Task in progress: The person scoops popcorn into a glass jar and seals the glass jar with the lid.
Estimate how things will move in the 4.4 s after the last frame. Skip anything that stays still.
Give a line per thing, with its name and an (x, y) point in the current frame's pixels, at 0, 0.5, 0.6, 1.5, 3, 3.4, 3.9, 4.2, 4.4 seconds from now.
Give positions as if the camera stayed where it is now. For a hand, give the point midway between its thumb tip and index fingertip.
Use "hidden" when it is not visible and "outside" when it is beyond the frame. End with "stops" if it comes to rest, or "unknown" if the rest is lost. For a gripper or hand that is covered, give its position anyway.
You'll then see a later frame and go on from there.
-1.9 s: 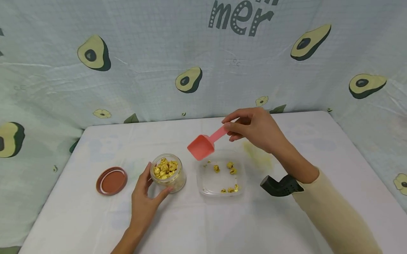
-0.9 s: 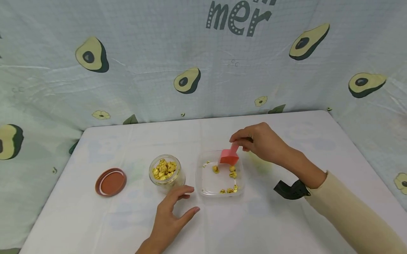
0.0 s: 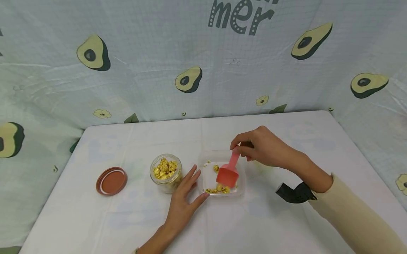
pink plastic scoop: (230, 171) (225, 155) (224, 160) (228, 176) (220, 175) stops
scoopful of yellow popcorn: (221, 188) (218, 186) (217, 185) (210, 186) (207, 186) (206, 185) (208, 184) stops
right hand: (231, 152) (227, 145) (226, 148) (242, 161) (233, 157) (239, 162) stops

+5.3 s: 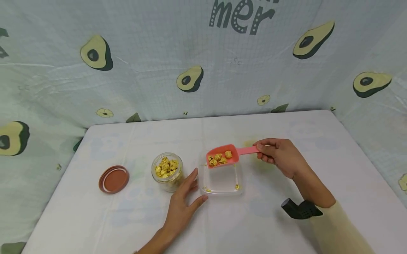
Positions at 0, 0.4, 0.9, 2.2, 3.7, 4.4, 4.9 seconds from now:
pink plastic scoop: (230, 154) (222, 144) (204, 143) (185, 147) (223, 164) stops
scoopful of yellow popcorn: (219, 158) (211, 148) (193, 149) hidden hidden hidden hidden
left hand: (200, 184) (189, 196) (148, 190) (161, 173) (162, 173) (160, 174) (128, 178)
right hand: (252, 147) (245, 136) (228, 132) (198, 128) (242, 153) (235, 151) (184, 168)

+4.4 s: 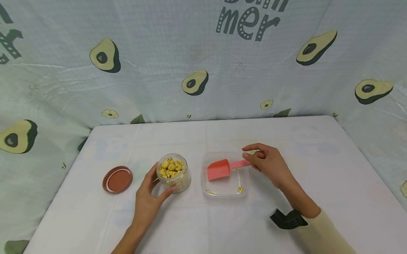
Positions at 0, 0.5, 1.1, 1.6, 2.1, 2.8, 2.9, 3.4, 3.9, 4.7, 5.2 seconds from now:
glass jar of popcorn: (174, 173) (174, 173) (173, 173) (173, 173) (170, 174) (161, 176) (161, 176) (162, 176) stops
brown round jar lid: (118, 180) (118, 180) (117, 180) (117, 180) (118, 180) (124, 182) (128, 182) (125, 181) (126, 179) (142, 171) (151, 172)
left hand: (164, 175) (132, 178) (113, 179) (112, 180) (111, 179) (118, 179) (121, 180) (121, 182) (121, 179) (141, 171) (153, 170)
right hand: (239, 153) (189, 169) (170, 171) (173, 173) (168, 172) (160, 175) stops

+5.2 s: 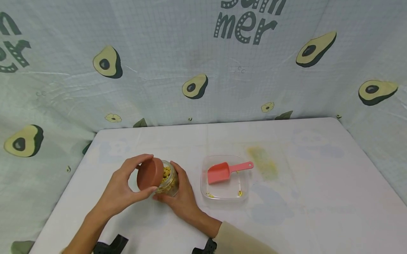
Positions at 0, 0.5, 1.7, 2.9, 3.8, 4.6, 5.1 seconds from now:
brown round jar lid: (150, 174) (157, 175) (161, 174) stops
left hand: (152, 172) (161, 172) (164, 173) (169, 172) (165, 171) stops

